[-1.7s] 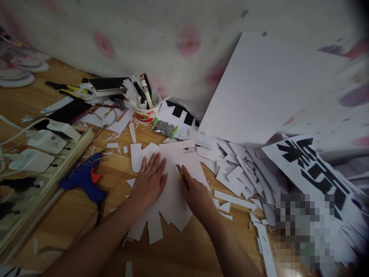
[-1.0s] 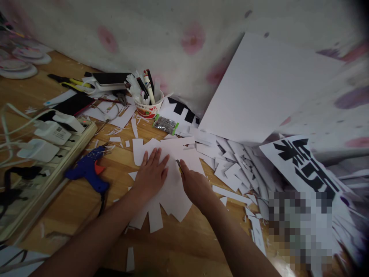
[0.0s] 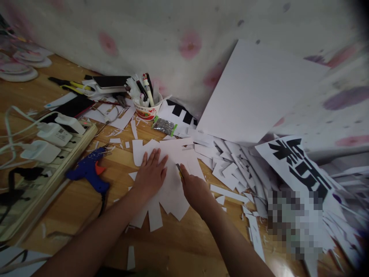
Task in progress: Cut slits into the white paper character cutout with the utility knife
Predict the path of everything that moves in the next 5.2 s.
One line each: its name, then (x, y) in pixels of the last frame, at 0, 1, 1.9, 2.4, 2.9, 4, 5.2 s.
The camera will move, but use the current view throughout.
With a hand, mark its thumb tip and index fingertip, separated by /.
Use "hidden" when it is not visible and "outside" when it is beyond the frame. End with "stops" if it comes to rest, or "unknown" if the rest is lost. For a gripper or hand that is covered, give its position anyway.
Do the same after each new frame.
yellow and black utility knife: (182, 175) (183, 182) (184, 192) (186, 198) (187, 203) (208, 221) (224, 197)
right hand: (184, 179)/(182, 164) (185, 187)/(184, 171) (189, 200)/(186, 182) (193, 209)/(188, 189) (198, 217)/(189, 195) (204, 214)/(204, 195) (221, 197)/(228, 186)

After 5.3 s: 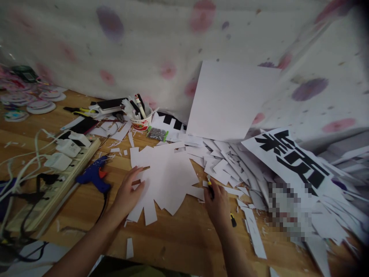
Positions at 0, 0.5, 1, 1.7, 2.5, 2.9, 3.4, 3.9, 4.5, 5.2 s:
white paper character cutout: (163, 178) (163, 177) (162, 178) (173, 163) (168, 165) stops
yellow and black utility knife: (214, 194) (216, 190) (207, 190) (202, 205) (165, 183) (163, 183) (163, 183) (162, 183) (164, 183) (166, 183)
left hand: (143, 180)/(143, 168) (142, 181)/(142, 169) (133, 174)/(133, 165) (147, 144)/(149, 140) (157, 160)/(157, 149) unknown
right hand: (207, 189)/(210, 178) (212, 189)/(220, 182) (203, 190)/(205, 186) (195, 207)/(196, 198) (166, 185)/(162, 173) (165, 185)/(161, 175) (165, 184)/(159, 174) (169, 186)/(159, 174) (174, 187)/(161, 175) (177, 187)/(164, 176)

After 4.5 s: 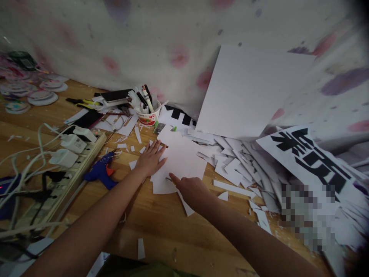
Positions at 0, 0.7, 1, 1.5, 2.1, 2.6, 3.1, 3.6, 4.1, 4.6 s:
yellow and black utility knife: (174, 182) (177, 182) (178, 183) (178, 183) (182, 187) (174, 182) (174, 182) (171, 180) (174, 181) (178, 184)
right hand: (185, 187)/(171, 174) (189, 187)/(174, 175) (187, 187)/(175, 175) (188, 187)/(175, 175) (184, 187)/(178, 175) (176, 185)/(171, 173) (176, 185)/(170, 173) (179, 185)/(169, 172) (183, 187)/(171, 173) (187, 189)/(175, 176)

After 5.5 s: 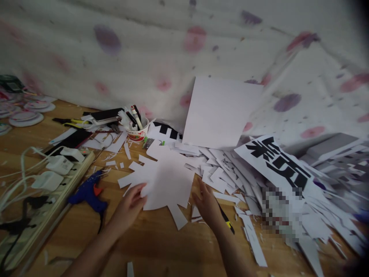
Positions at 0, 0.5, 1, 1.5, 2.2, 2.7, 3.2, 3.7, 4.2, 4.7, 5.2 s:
white paper character cutout: (164, 178) (166, 179) (174, 171) (175, 176) (184, 174) (188, 179) (176, 176) (166, 208) (156, 206) stops
yellow and black utility knife: (226, 220) (226, 220) (226, 220) (226, 220) (226, 220) (226, 220) (226, 220) (226, 220) (226, 220) (223, 202) (185, 194)
left hand: (146, 194)/(145, 185) (141, 198)/(135, 190) (151, 195)/(152, 185) (154, 202)/(153, 192) (162, 200)/(155, 205) (168, 207)/(163, 205) (161, 208)/(164, 204) (144, 172)/(144, 168) (145, 184)/(150, 175) (155, 181)/(157, 170) (158, 182)/(158, 171)
right hand: (195, 192)/(199, 177) (189, 184)/(190, 179) (203, 185)/(205, 177) (206, 187)/(206, 178) (215, 186)/(214, 177) (217, 187)/(215, 179) (206, 185)/(206, 178) (185, 174)/(183, 166) (205, 188)/(208, 183) (222, 211)/(221, 207) (186, 200)/(183, 190)

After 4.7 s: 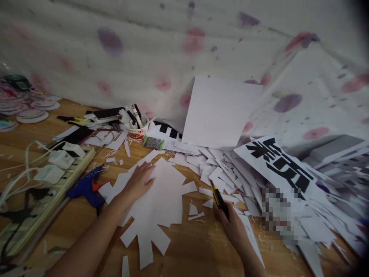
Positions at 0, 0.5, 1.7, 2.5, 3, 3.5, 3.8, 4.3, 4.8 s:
white paper character cutout: (153, 202) (152, 201) (151, 202) (151, 201) (151, 202) (151, 202) (151, 201) (153, 198) (159, 188)
yellow and black utility knife: (220, 200) (181, 190) (173, 186) (173, 188) (176, 191) (179, 196) (182, 200) (183, 198) (193, 189)
right hand: (219, 209)/(218, 206) (182, 197)/(180, 187) (179, 192)/(173, 179) (181, 194)/(175, 182) (186, 199)/(179, 185) (189, 205)/(182, 189) (192, 210)/(184, 193) (194, 210)/(185, 193) (197, 192)/(190, 182)

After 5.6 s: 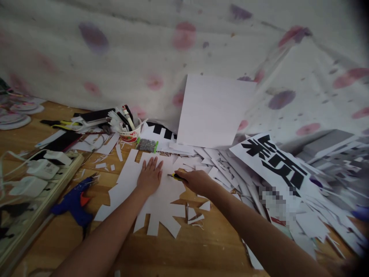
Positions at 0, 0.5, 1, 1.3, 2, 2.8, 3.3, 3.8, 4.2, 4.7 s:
yellow and black utility knife: (179, 178) (181, 180) (182, 184) (183, 187) (174, 179) (175, 176) (176, 177) (180, 181) (180, 183) (180, 186)
right hand: (184, 180)/(176, 172) (186, 183)/(179, 174) (187, 189)/(181, 178) (186, 192)/(182, 182) (178, 184)/(173, 172) (183, 179)/(173, 171) (182, 180)/(175, 172) (186, 184)/(179, 175) (186, 187)/(180, 177) (185, 192)/(181, 180)

